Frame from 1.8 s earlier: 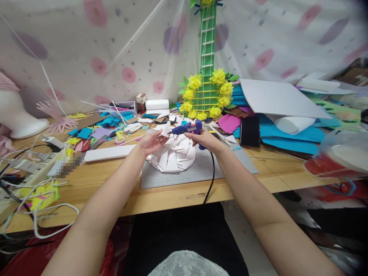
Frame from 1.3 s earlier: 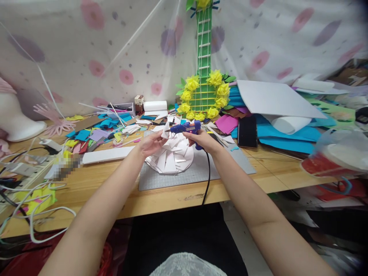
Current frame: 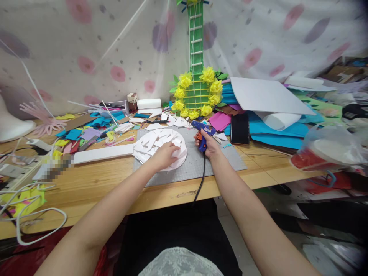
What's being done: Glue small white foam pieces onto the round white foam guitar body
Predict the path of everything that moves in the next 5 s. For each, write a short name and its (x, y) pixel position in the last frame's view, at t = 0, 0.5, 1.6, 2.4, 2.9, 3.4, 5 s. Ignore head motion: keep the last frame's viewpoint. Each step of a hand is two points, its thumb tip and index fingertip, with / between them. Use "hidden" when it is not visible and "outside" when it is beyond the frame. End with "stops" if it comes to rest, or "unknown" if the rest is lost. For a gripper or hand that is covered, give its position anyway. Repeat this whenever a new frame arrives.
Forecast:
left hand: (176, 159)/(181, 152) (174, 161)/(181, 154) (175, 151)/(185, 148) (175, 160)/(181, 157) (174, 160)/(179, 156) (170, 154)/(174, 140) (170, 151)/(174, 149)

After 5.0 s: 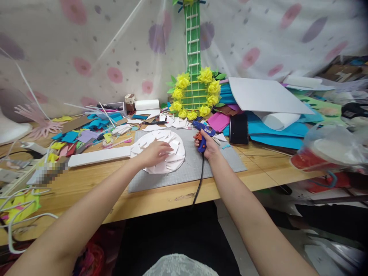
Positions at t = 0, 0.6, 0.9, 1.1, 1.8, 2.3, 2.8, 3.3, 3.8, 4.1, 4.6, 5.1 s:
blue hot glue gun: (203, 130) (198, 130) (199, 130) (199, 130) (187, 136) stops
left hand: (168, 154)/(173, 150) (130, 143)/(130, 139) (129, 141)/(128, 140) (144, 144)/(142, 137) unknown
right hand: (200, 128)/(198, 134) (196, 129)/(192, 131) (197, 130)/(192, 132) (197, 130)/(194, 133) (184, 144)/(182, 142) (181, 146)/(181, 143) stops

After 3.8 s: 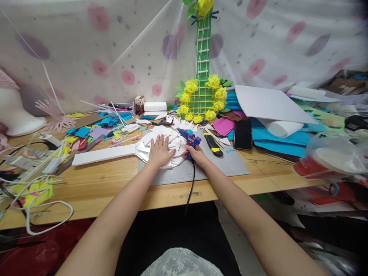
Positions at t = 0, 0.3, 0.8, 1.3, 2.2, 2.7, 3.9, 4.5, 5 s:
blue hot glue gun: (190, 139) (191, 139) (193, 137) (191, 138) (192, 138) (191, 138) (200, 138) (200, 137) (191, 139)
right hand: (185, 145)/(186, 144) (185, 145)/(186, 144) (187, 144)/(187, 144) (186, 144)/(186, 144) (186, 144)/(187, 144) (186, 144)/(187, 144) (195, 138)/(195, 140) (194, 137)/(195, 139) (185, 143)/(186, 145)

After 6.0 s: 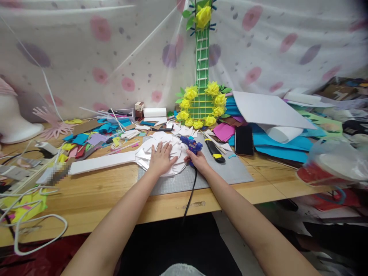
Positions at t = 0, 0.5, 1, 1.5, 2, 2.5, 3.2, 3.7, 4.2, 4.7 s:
blue hot glue gun: (191, 145) (192, 145) (194, 144) (201, 141) (202, 142) (182, 137) (168, 138) (172, 130) stops
right hand: (185, 150)/(188, 151) (185, 150)/(188, 150) (187, 149)/(189, 150) (197, 143)/(197, 145) (198, 144)/(197, 144) (177, 139)/(179, 146) (163, 142)/(170, 150) (165, 133)/(172, 141) stops

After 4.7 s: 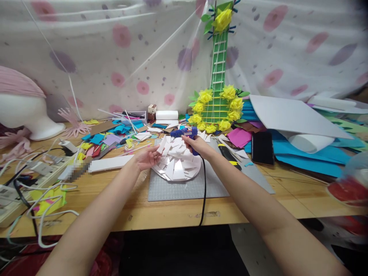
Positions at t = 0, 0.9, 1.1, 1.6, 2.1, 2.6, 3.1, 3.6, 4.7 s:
blue hot glue gun: (186, 133) (186, 136) (184, 139) (182, 141) (188, 134) (212, 138) (218, 144) stops
narrow white foam strip: (162, 145) (161, 143) (162, 143) (161, 140) (163, 143) (167, 147) (173, 151) stops
left hand: (160, 147)/(162, 146) (159, 146)/(160, 145) (160, 146)/(162, 144) (158, 143)/(160, 143) (159, 145)/(163, 144) (169, 151)/(165, 147) (173, 159)/(170, 151) (171, 159)/(169, 154) (167, 160)/(169, 152)
right hand: (180, 136)/(187, 144) (180, 138)/(187, 146) (178, 143)/(187, 150) (177, 146)/(186, 151) (182, 137)/(190, 144) (208, 137)/(206, 145) (216, 142)/(213, 149) stops

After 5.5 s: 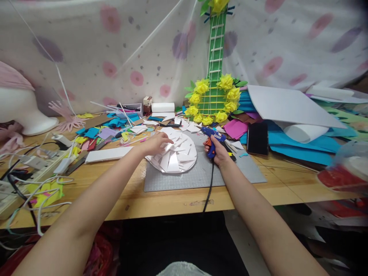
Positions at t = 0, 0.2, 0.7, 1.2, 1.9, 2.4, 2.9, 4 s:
blue hot glue gun: (213, 136) (213, 137) (213, 137) (215, 136) (214, 136) (213, 137) (209, 134) (200, 126)
small white foam piece: hidden hidden hidden hidden (140, 129) (140, 129) (164, 122) (174, 131)
left hand: (164, 149)/(172, 145) (163, 151)/(173, 146) (158, 147)/(165, 136) (140, 161)/(145, 143) (138, 134)/(136, 130) (142, 134)/(136, 133) (163, 118)/(165, 125) (172, 124)/(177, 130)
right hand: (210, 134)/(208, 141) (211, 134)/(208, 141) (211, 134)/(208, 141) (213, 134)/(209, 140) (213, 133)/(210, 140) (210, 136)/(208, 140) (204, 137)/(201, 140) (194, 128)/(196, 135)

